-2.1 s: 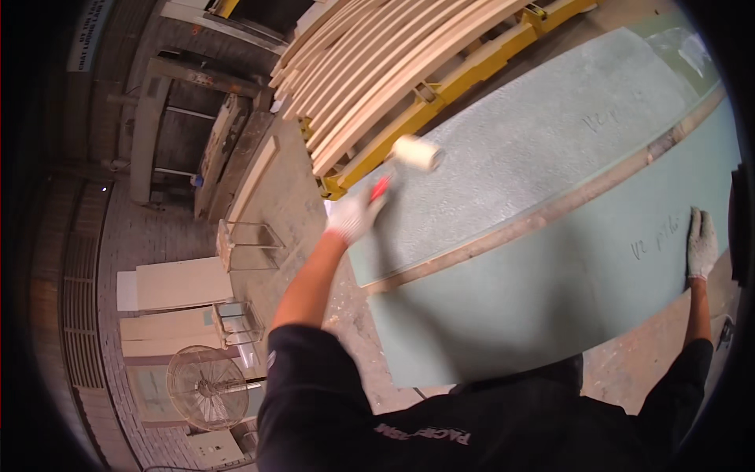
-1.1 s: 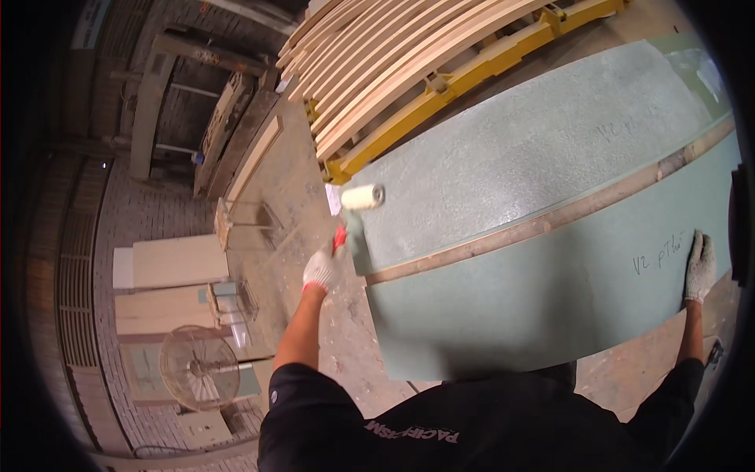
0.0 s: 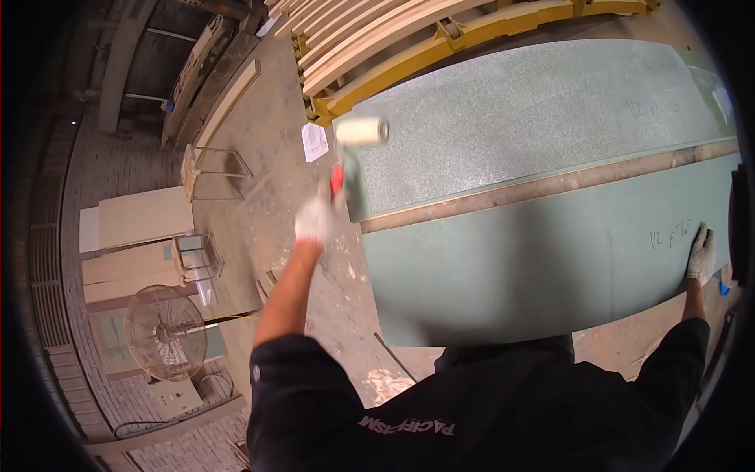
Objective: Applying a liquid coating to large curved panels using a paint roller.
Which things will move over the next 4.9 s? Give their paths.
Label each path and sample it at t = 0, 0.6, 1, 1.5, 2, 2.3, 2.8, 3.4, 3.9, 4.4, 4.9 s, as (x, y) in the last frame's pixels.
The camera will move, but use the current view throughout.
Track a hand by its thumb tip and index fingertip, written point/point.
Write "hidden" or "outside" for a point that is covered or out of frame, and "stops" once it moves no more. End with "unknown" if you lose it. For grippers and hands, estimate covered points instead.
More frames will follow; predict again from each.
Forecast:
paint roller with red handle: (360, 132) (509, 62) (691, 55) (660, 98) (687, 92) hidden hidden hidden hidden (702, 119) hidden
left hand: (339, 193)/(328, 182) (459, 86)/(447, 64) (677, 54)/(664, 37) (641, 92)/(633, 66) (678, 87)/(670, 63) unknown
right hand: (705, 226)/(707, 227) (702, 231)/(698, 239) (691, 248)/(689, 250) (695, 238)/(687, 228) unknown

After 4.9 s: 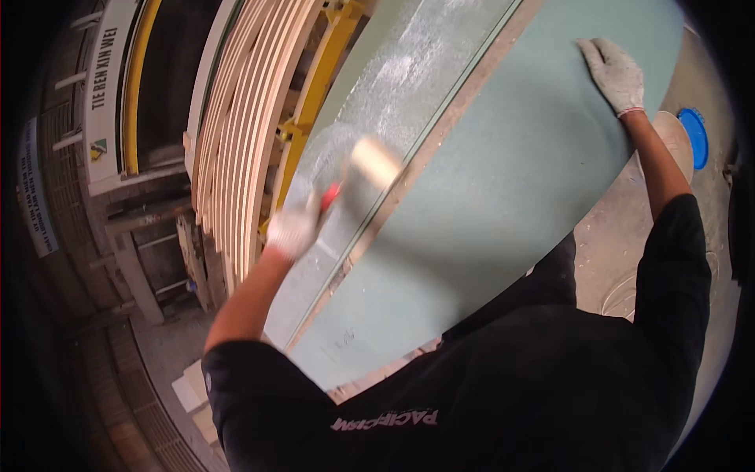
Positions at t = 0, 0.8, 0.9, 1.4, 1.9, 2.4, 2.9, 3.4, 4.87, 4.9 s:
paint roller with red handle: (374, 164) (312, 280) (303, 280) (417, 58) outside outside outside outside (385, 74) (370, 102)
left hand: (328, 211)/(315, 187) (285, 316)/(278, 303) (283, 321)/(276, 311) (370, 110)/(358, 87) (440, 37)/(428, 15) outside outside (472, 4)/outside (346, 122)/(338, 106) (330, 155)/(324, 136)
right hand: (585, 42)/(592, 44) (586, 41)/(594, 41) (587, 40)/(597, 40) (586, 48)/(595, 59) (584, 60)/(591, 63) (577, 54)/(581, 59) (586, 61)/(591, 62) (585, 53)/(587, 51) (575, 50)/(581, 50) (576, 49)/(583, 49)

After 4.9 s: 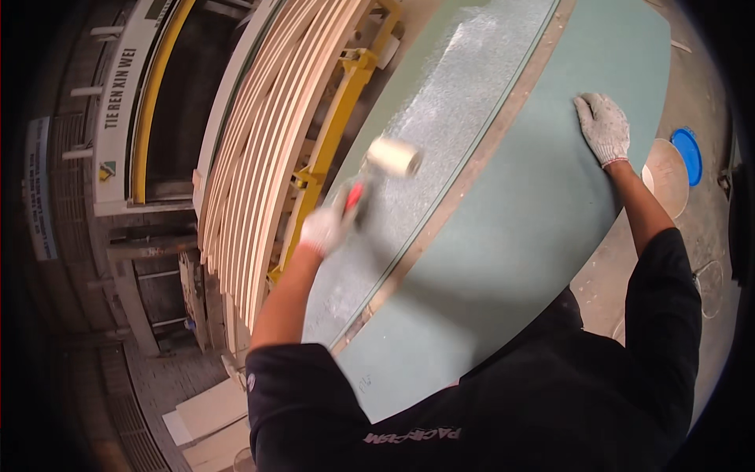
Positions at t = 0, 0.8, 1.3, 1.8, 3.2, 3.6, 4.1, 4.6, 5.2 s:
paint roller with red handle: (393, 157) (443, 39) (331, 274) (378, 83) (346, 174) (315, 213) (309, 305) (331, 260) (299, 275)
left hand: (354, 208)/(347, 190) (416, 69)/(400, 70) (305, 314)/(296, 303) (357, 127)/(343, 128) (315, 216)/(307, 201) (299, 255)/(288, 241) (287, 337)/(279, 319) (314, 308)/(303, 289) (281, 316)/(270, 303)
right hand: (580, 100)/(585, 99) (575, 108)/(580, 106) (584, 104)/(588, 102) (578, 106)/(583, 103) (503, 198)/(518, 201) (494, 197)/(516, 205) (501, 193)/(521, 199) (507, 186)/(526, 190) (492, 195)/(513, 203)

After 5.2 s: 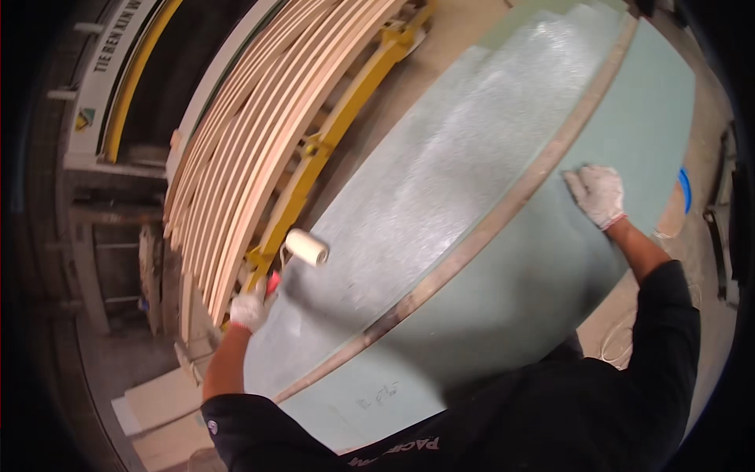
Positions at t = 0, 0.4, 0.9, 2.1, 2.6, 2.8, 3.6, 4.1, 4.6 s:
paint roller with red handle: (306, 247) (469, 46) (405, 146) (503, 45) (515, 10) (464, 88) (485, 93) (502, 16) (518, 6)
left hand: (275, 296)/(262, 277) (449, 77)/(429, 76) (373, 197)/(353, 174) (484, 48)/(459, 35) (496, 16)/(477, 10) (443, 91)/(419, 81) (466, 101)/(437, 89) (488, 28)/(463, 27) (505, 13)/(479, 2)
right hand: (570, 176)/(587, 187) (567, 174)/(583, 185) (580, 201)/(593, 208) (670, 90)/(671, 87) (668, 92)/(669, 88) stops

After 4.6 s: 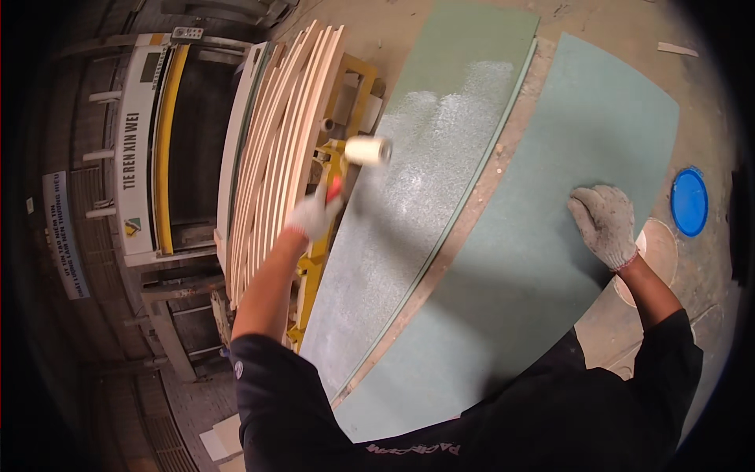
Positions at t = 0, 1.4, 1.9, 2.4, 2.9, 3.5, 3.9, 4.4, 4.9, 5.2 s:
paint roller with red handle: (367, 151) (643, 384) (665, 281) (618, 249) (629, 249) (623, 238) (627, 231) (617, 250) (630, 244) (644, 243)
left hand: (340, 199)/(324, 184) (579, 413)/(575, 393) (636, 311)/(629, 308) (611, 259)/(604, 257) (620, 263)/(612, 263) (614, 258)/(609, 264) (618, 247)/(610, 250) (610, 254)/(600, 259) (626, 247)/(618, 253) (628, 267)/(627, 253)
right hand: (574, 203)/(580, 199) (606, 390)/(607, 385) (640, 385)/(638, 385) (641, 341)/(645, 334) (639, 344)/(645, 337) (630, 347)/(637, 340) stops

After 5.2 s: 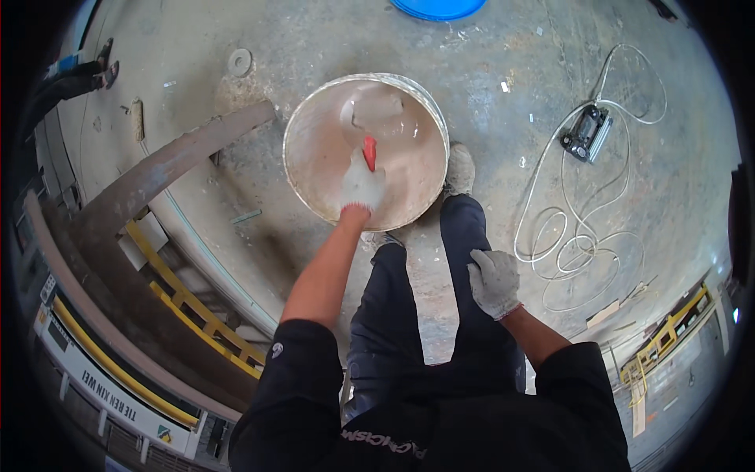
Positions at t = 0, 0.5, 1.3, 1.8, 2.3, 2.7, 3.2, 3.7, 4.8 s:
paint roller with red handle: (376, 111) (359, 181) (342, 167) (333, 180) (280, 321) hidden (79, 328) (149, 399) (67, 276)
left hand: (376, 167)/(360, 151) (374, 265)/(352, 251) (383, 244)/(354, 232) (373, 255)/(372, 247) (364, 364)/(382, 352) outside/(166, 468) (126, 368)/(120, 357) (193, 439)/(183, 425) (86, 321)/(84, 314)
right hand: (472, 267)/(475, 253) (476, 268)/(476, 256) (477, 286)/(478, 275) (477, 289)/(479, 279) (476, 309)/(481, 298) (493, 311)/(505, 298) (399, 245)/(422, 217) (69, 323)/(70, 289) (59, 260)/(55, 251)

